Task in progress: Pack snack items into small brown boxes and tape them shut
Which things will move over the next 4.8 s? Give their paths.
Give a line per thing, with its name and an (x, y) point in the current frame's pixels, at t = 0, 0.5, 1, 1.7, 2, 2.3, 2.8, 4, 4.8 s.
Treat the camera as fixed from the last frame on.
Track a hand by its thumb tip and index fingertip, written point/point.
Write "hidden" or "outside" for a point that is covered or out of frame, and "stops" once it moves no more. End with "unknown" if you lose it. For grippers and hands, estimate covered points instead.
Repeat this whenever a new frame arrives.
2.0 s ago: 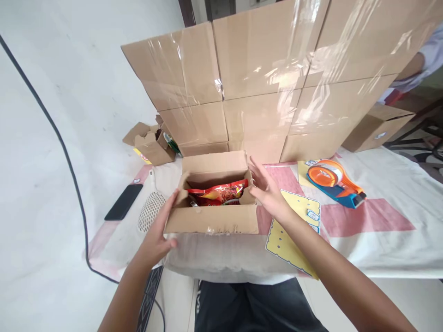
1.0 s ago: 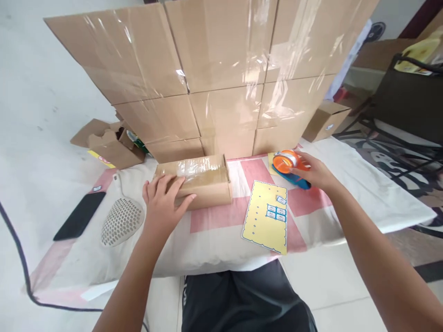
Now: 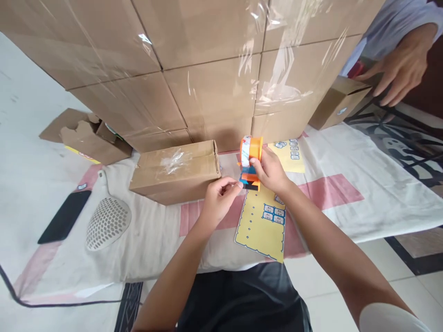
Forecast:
orange and blue tape dispenser: (250, 162) (252, 164) (252, 168) (255, 168) (255, 166) (256, 166) (257, 165) (298, 149) (291, 149)
strip of clear tape: hidden hidden hidden hidden hidden hidden (249, 191) (247, 204) (200, 256)
left hand: (243, 184)/(240, 192) (245, 190)/(243, 194) (246, 193)/(243, 200) (248, 196)/(243, 202) (247, 195)/(243, 202) (247, 195)/(243, 203) (251, 201)/(245, 209) (247, 203)/(243, 209) (201, 253)/(198, 265)
right hand: (251, 159)/(253, 164) (258, 149)/(258, 161) (261, 147)/(262, 162) (265, 146)/(265, 163) (266, 145)/(265, 161) (264, 145)/(264, 162) (272, 141)/(271, 158) (316, 131)/(308, 143) (205, 264)/(191, 259)

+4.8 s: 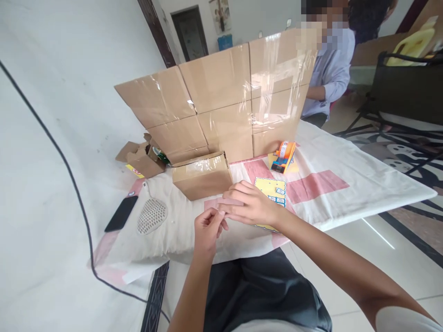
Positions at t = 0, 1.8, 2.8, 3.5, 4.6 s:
small brown cardboard box: (201, 175) (203, 173) (198, 162) (198, 170) (201, 173)
strip of clear tape: (223, 210) (193, 157) (182, 142) (189, 157) (197, 166)
left hand: (224, 208)/(221, 223) (203, 166)/(193, 163) (186, 153)/(190, 153) (195, 170)/(196, 173) (199, 175)/(202, 174)
right hand: (226, 213)/(219, 207) (193, 146)/(202, 149) (177, 132)/(187, 140) (185, 147)/(195, 153) (195, 161)/(198, 157)

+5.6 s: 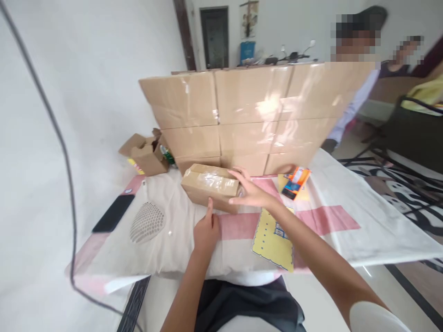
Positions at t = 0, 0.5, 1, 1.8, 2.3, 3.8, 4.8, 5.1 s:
small brown cardboard box: (211, 187) (265, 187) (360, 180) hidden hidden hidden hidden hidden
small brown box with torn flaps: (146, 154) (146, 154) (146, 154) (146, 154) (146, 152) (222, 204) (211, 213) (211, 205)
yellow snack carton: (136, 167) (136, 167) (136, 167) (136, 167) (136, 167) (136, 167) (194, 160) (216, 194)
left hand: (214, 217)/(209, 201) (222, 220)/(220, 207) (225, 219)/(223, 212) (170, 186)/(171, 191) (150, 144)/(146, 139) (148, 176)/(138, 169) (173, 185)/(179, 162) (197, 199)/(201, 190)
right hand: (227, 202)/(226, 172) (289, 214)/(316, 185) (369, 195)/(386, 181) (338, 233)/(334, 231) (306, 241)/(304, 235) (240, 216)/(247, 187) (248, 221)/(244, 189) (248, 220)/(243, 190)

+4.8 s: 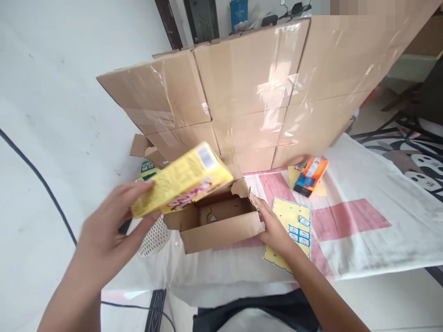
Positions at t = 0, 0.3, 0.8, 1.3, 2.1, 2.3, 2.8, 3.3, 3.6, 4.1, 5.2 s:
small brown box with torn flaps: (217, 219) (216, 212) (218, 213) (218, 211) (222, 213) (223, 208) (222, 208) (221, 204) (223, 205) (225, 204) (221, 202)
yellow snack carton: (183, 181) (218, 208) (215, 211) (215, 211) (215, 211) (215, 211) (215, 211) (215, 211) hidden hidden hidden
left hand: (162, 213)/(165, 185) (197, 213)/(202, 200) (192, 215)/(199, 210) (196, 211)/(205, 207) (205, 246)/(200, 215) (193, 221)/(191, 204) (192, 225)/(191, 227) (191, 223)/(191, 219) (199, 213)/(202, 208) (210, 220)/(206, 209) (210, 219)/(206, 209)
right hand: (258, 227)/(250, 194) (257, 226)/(250, 195) (256, 202)/(248, 185) (241, 191)/(239, 169) (252, 195)/(242, 187) (252, 193)/(242, 183) (244, 197)/(234, 184) (246, 175)/(247, 186) (250, 190)/(242, 176) (234, 184)/(231, 182) (221, 183)/(231, 181)

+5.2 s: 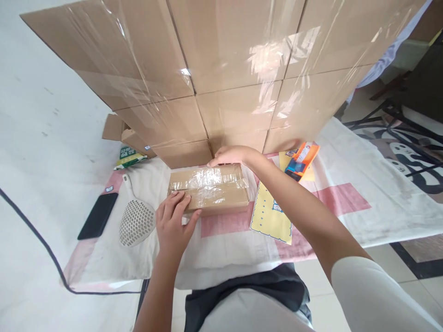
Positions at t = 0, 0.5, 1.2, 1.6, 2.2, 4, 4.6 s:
orange and blue tape dispenser: (302, 160) (302, 160) (306, 166) (298, 173) (294, 173) hidden (309, 164)
left hand: (196, 208)/(192, 196) (197, 209)/(191, 196) (223, 214)/(222, 204) (297, 194)/(289, 191) (291, 191)/(288, 190) (293, 198)/(293, 204) (288, 199)/(286, 200)
right hand: (209, 169)/(220, 167) (307, 161)/(310, 170) (313, 159)/(306, 165) (304, 177)/(299, 181) (299, 178)/(299, 182) unknown

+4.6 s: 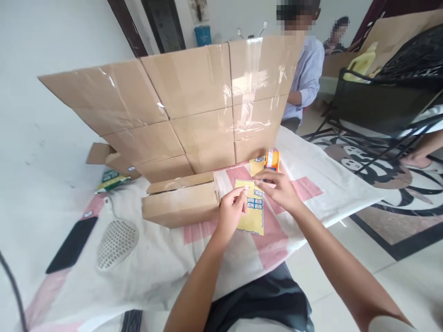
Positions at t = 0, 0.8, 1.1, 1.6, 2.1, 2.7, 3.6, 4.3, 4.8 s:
small brown box with torn flaps: (181, 201) (181, 201) (180, 211) (186, 205) (177, 206) stops
strip of clear tape: (250, 185) (190, 228) (162, 212) (181, 197) (177, 198) stops
small blue and white sticker: (258, 193) (258, 193) (258, 193) (258, 193) (258, 193) (251, 193) (245, 228) (246, 226) (251, 266)
left hand: (248, 189)/(250, 192) (195, 239)/(205, 242) (161, 223)/(155, 215) (178, 219)/(181, 211) (216, 248)/(214, 232) (263, 270)/(264, 243) (241, 235)/(246, 227) (241, 220)/(245, 225) (248, 270)/(252, 267)
right hand: (257, 179)/(257, 178) (181, 207)/(186, 213) (157, 203)/(157, 204) (195, 185)/(197, 176) (254, 210)/(259, 195) (252, 193)/(251, 194) (244, 224)/(245, 225) (253, 225)/(256, 234) (253, 207)/(252, 209)

